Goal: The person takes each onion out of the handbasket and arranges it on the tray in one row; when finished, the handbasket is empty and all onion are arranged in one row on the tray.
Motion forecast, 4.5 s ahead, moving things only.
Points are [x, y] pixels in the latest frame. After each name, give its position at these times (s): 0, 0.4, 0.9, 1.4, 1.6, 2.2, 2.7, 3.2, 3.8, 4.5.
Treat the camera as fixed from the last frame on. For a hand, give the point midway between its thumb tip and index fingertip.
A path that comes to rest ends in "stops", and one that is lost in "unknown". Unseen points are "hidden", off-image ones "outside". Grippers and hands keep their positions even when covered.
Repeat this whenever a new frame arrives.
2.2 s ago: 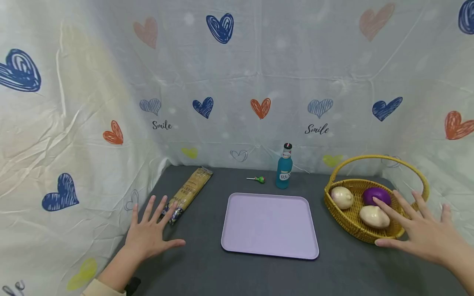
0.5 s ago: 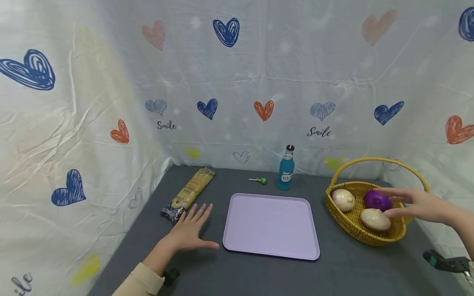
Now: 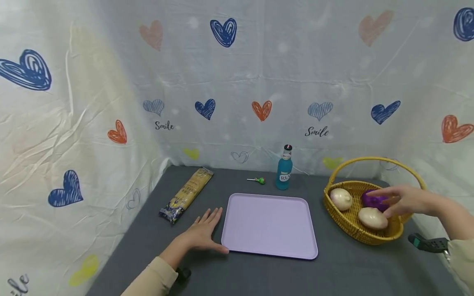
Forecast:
white onion with purple tinge: [373, 219] [373, 219] [375, 219] [376, 219] [375, 215] [368, 204] [364, 202] [354, 199] [344, 198] [336, 195]
right hand: [373, 204] [371, 212] [370, 217] [371, 218] [370, 214] [363, 201] [359, 199] [350, 195] [341, 195] [331, 192]

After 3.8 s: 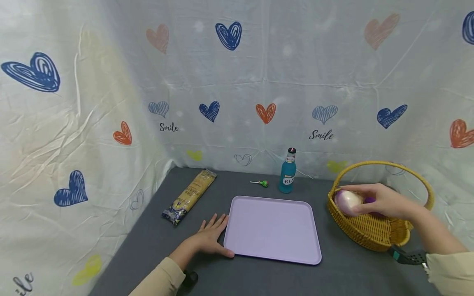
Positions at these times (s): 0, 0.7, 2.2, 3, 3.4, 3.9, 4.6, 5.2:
white onion with purple tinge: [349, 202] [340, 199] [316, 197] [301, 198] [293, 198] [284, 198] [269, 203] [256, 206]
right hand: [346, 200] [335, 196] [312, 195] [296, 196] [289, 196] [280, 196] [265, 201] [253, 205]

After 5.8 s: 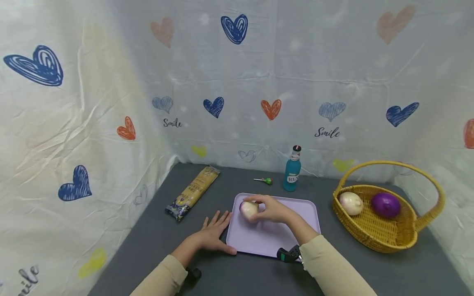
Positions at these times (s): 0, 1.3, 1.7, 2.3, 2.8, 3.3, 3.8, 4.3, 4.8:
white onion with purple tinge: [250, 210] [241, 216] stops
right hand: [245, 210] [244, 210] [256, 206] [281, 198] [298, 192] [316, 191] [340, 197] [359, 198] [369, 198]

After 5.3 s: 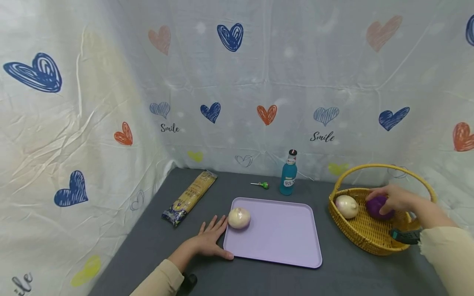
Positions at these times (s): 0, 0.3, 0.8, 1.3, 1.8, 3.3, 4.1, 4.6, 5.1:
purple onion: [380, 207] [378, 209] [378, 210] [375, 203] [372, 200] [350, 202] [332, 204] [319, 204] [305, 207]
right hand: [373, 207] [375, 211] [373, 212] [368, 203] [363, 200] [342, 202] [325, 204] [313, 205] [300, 208]

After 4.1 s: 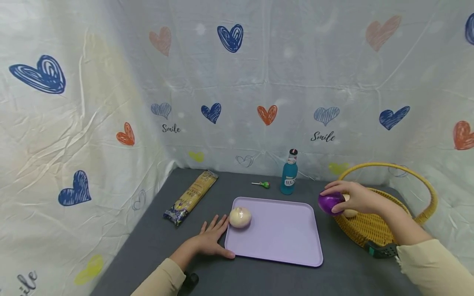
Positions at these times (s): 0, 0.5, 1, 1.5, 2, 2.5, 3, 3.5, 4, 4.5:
purple onion: [332, 203] [319, 203] [305, 206] [293, 208] [283, 211] [273, 216] [270, 218] stops
right hand: [325, 203] [313, 204] [300, 207] [288, 208] [278, 212] [268, 217] [264, 219] [263, 219] [262, 218] [269, 211]

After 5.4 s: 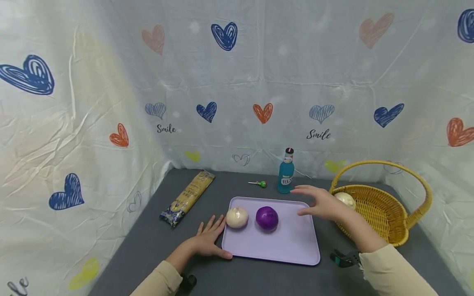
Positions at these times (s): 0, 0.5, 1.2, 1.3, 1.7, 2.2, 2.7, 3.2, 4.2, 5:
right hand: [293, 203] [312, 200] [336, 195] [338, 194] [346, 195] [350, 200] [346, 200] [342, 201] [350, 194] [351, 198]

